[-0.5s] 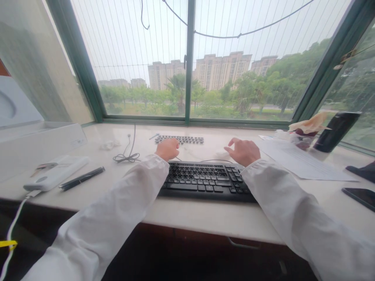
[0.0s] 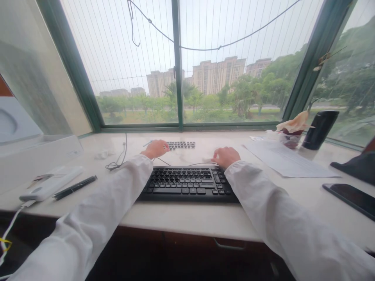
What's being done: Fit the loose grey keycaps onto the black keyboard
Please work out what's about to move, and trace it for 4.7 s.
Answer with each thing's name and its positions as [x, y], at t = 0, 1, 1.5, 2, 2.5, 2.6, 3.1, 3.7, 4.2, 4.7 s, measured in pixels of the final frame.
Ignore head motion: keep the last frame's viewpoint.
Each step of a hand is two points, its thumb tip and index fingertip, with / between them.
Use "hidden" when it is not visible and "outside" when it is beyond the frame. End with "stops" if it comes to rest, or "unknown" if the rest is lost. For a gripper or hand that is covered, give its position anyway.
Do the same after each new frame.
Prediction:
white tissue wipe: [208, 159] [208, 159] [195, 158] [188, 164] [188, 161] [189, 160] [187, 163] [189, 163] [191, 163] [188, 164]
small grey keycap: hidden [179, 143] [190, 161] [187, 164] [189, 158] [190, 155] stops
left hand: [170, 150]/[168, 149] [181, 147]/[179, 144] [190, 163]/[187, 159] [188, 163]/[188, 159] [189, 160]/[189, 154] [190, 159]/[189, 153] [192, 157]/[191, 152] stops
right hand: [212, 159]/[216, 158] [210, 158]/[210, 157] [195, 152]/[198, 154] [188, 160]/[193, 158] [191, 156]/[195, 153] [193, 153]/[195, 151] [192, 153]/[188, 158] [192, 153]/[188, 159] [193, 149]/[189, 156] [193, 154]/[190, 158]

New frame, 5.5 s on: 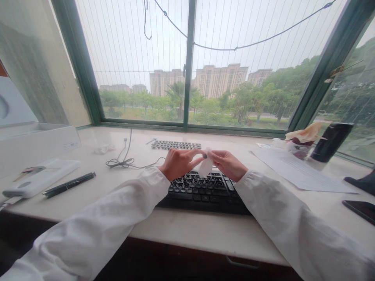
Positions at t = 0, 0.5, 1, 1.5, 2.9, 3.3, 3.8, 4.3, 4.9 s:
white tissue wipe: [206, 165] [207, 165] [205, 167] [219, 158] [213, 164] stops
small grey keycap: [204, 155] [203, 158] [204, 159] [199, 160] [198, 164] [193, 170] [188, 180] [188, 182] [187, 183]
left hand: [204, 159]/[204, 154] [205, 160]/[199, 158] [207, 161]/[198, 160] [200, 161]/[198, 158] [197, 165]/[197, 161] [195, 170]/[192, 169] [190, 179]/[188, 180] [190, 183]/[187, 181] [188, 184]/[186, 179]
right hand: [208, 153]/[201, 156] [206, 158]/[200, 160] [206, 158]/[201, 161] [217, 156]/[216, 156] [198, 163]/[199, 169] [196, 169]/[198, 174] [195, 171]/[197, 176] [195, 173]/[197, 177] [191, 180]/[192, 181]

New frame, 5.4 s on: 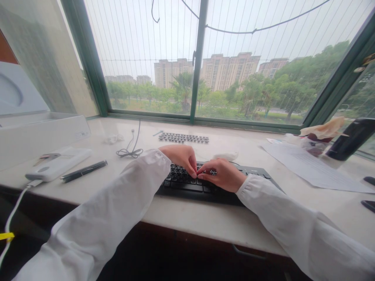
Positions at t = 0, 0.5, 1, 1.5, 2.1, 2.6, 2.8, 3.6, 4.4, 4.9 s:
left hand: [197, 178]/[195, 173] [197, 177]/[195, 173] [197, 177]/[195, 173] [197, 178]/[195, 173] [197, 177]/[195, 172] [195, 176]/[194, 173] [196, 178]/[194, 173] [195, 177]/[190, 168] [170, 141]/[170, 137] [166, 139]/[167, 135]
right hand: [199, 177]/[197, 176] [198, 177]/[198, 176] [198, 178]/[199, 177] [198, 176]/[199, 177] [199, 175]/[197, 175] [197, 174]/[199, 177] [197, 176]/[199, 178] [198, 177]/[206, 171] [195, 181]/[199, 165] [193, 202]/[196, 175]

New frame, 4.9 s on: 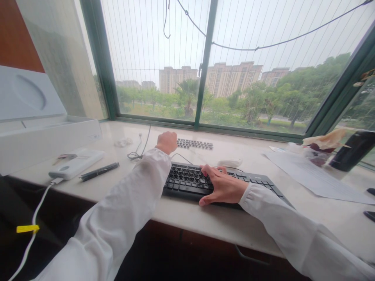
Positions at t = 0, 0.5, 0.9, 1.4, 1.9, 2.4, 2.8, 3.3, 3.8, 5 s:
white tissue wipe: [230, 163] [230, 163] [230, 163] [230, 163] [234, 160] [233, 159] [232, 159] [232, 160] [235, 149] [219, 159]
small grey keycap: hidden hidden hidden hidden hidden hidden hidden [188, 147] [208, 153] [213, 165]
left hand: [173, 144]/[174, 140] [174, 143]/[174, 141] [175, 146]/[175, 145] [175, 148]/[175, 147] [187, 145]/[185, 145] [187, 146]/[186, 146] [188, 147]/[187, 146] [189, 148]/[187, 146] [208, 155]/[208, 153] [212, 167]/[212, 164]
right hand: [200, 204]/[203, 179] [201, 205]/[201, 178] [203, 205]/[203, 179] [229, 158]/[232, 155] [232, 160]/[232, 163] [231, 159]/[232, 163] [230, 159]/[232, 163] [230, 159]/[231, 163] [232, 152]/[227, 149] [220, 163]/[217, 164]

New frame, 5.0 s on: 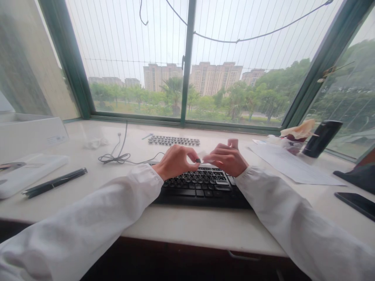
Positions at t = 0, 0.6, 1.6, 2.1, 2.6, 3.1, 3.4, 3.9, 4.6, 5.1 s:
white tissue wipe: [203, 155] [208, 164] [206, 166] [202, 164] [200, 161] [205, 161] [204, 163] [220, 155] hidden hidden
small grey keycap: [199, 162] [202, 155] [202, 160] [202, 155] [199, 153] [201, 154] [200, 157] [198, 154] [198, 157] [193, 159]
left hand: [198, 164]/[197, 161] [202, 157]/[200, 154] [202, 161]/[199, 159] [200, 156]/[202, 154] [199, 153]/[202, 152] [200, 156]/[203, 152] [199, 158]/[202, 156] [196, 155]/[200, 154] [200, 161]/[197, 158] [198, 159]/[194, 160]
right hand: [206, 159]/[203, 161] [205, 154]/[196, 158] [200, 150]/[202, 161] [205, 146]/[202, 163] [201, 151]/[198, 161] [202, 151]/[197, 159] [202, 151]/[201, 162] [217, 147]/[220, 154] [200, 156]/[199, 159] [197, 159]/[195, 161]

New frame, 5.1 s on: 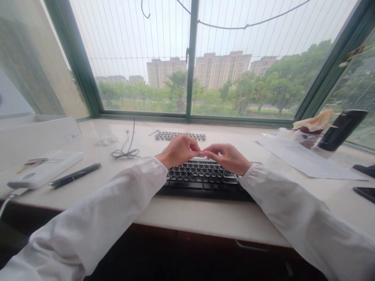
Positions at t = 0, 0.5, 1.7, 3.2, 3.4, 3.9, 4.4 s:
small grey keycap: [200, 154] [189, 171] stops
left hand: [204, 154]/[200, 155] [191, 170]/[187, 170] [191, 171]/[187, 169] [189, 173]/[188, 171] [189, 174]/[188, 171] [189, 176]/[188, 171] [187, 173]/[185, 170]
right hand: [204, 154]/[202, 156] [199, 162]/[199, 166] [196, 170]/[195, 171] [191, 172]/[189, 173] stops

